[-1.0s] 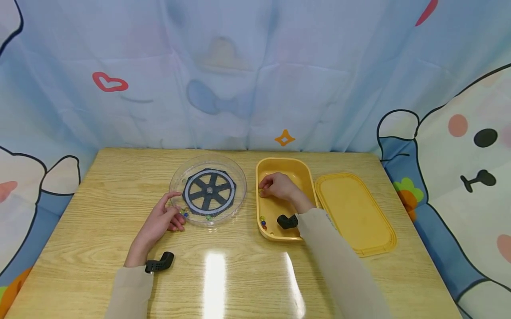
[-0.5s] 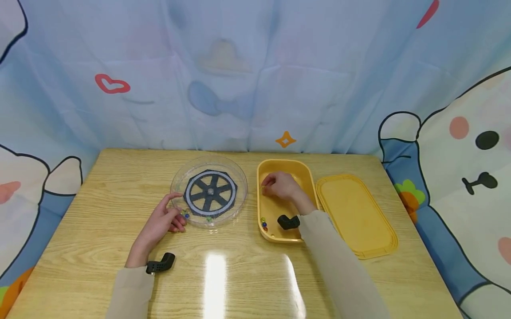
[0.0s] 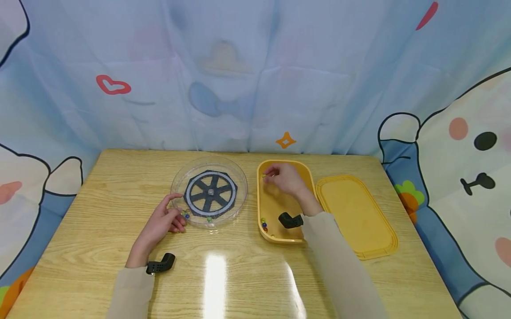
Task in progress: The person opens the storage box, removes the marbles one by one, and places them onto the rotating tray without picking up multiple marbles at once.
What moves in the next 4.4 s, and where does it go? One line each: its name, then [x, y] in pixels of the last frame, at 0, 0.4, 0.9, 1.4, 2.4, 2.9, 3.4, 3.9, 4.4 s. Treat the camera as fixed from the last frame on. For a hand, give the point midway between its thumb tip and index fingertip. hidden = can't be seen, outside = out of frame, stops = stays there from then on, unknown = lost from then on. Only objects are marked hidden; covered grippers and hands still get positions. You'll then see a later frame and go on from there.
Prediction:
yellow-green glass marble: [264, 176] [254, 175] [228, 184] [221, 188] [192, 215] stops
yellow-green glass marble: [263, 220] [263, 220] [263, 220] [263, 220] [263, 220] [263, 220] [263, 220] [264, 219] [267, 208]
right hand: [277, 177] [267, 174] [243, 185] [237, 190] [266, 181] [279, 205] [278, 217] [278, 217] [280, 207]

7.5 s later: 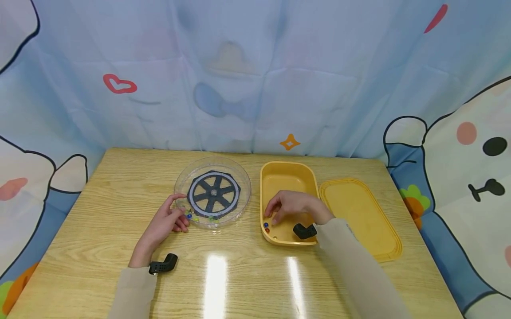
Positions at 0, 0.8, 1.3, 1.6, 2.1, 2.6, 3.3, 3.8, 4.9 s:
blue glass marble: [266, 225] [266, 224] [269, 217] [271, 208] [263, 186] [243, 181] [231, 185] hidden [207, 218]
right hand: [282, 217] [281, 222] [282, 214] [284, 206] [276, 187] [258, 183] [245, 186] [254, 183] [282, 227]

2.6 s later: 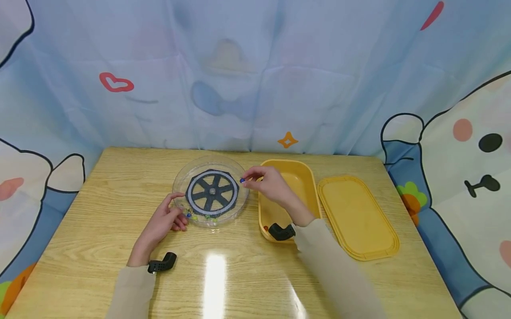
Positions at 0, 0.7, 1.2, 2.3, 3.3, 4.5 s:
blue glass marble: [242, 180] [230, 183] hidden [205, 216] stops
red glass marble: [265, 228] [265, 228] [265, 228] [265, 228] [265, 224] [257, 204]
right hand: [257, 181] [244, 184] [252, 181] [281, 225] [280, 222] [271, 203]

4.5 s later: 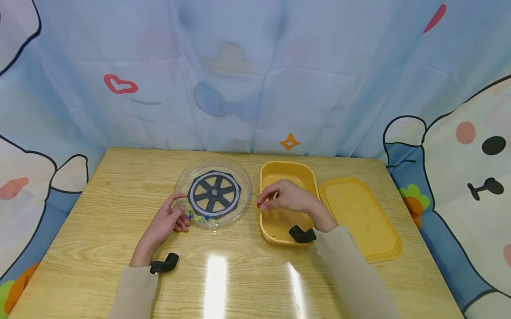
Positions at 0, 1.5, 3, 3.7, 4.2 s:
red glass marble: [259, 206] [216, 218] stops
clear amber marble: [274, 237] [274, 237] [274, 237] [263, 210] [265, 206]
right hand: [273, 205] [251, 194] [282, 226] [276, 209] [279, 205]

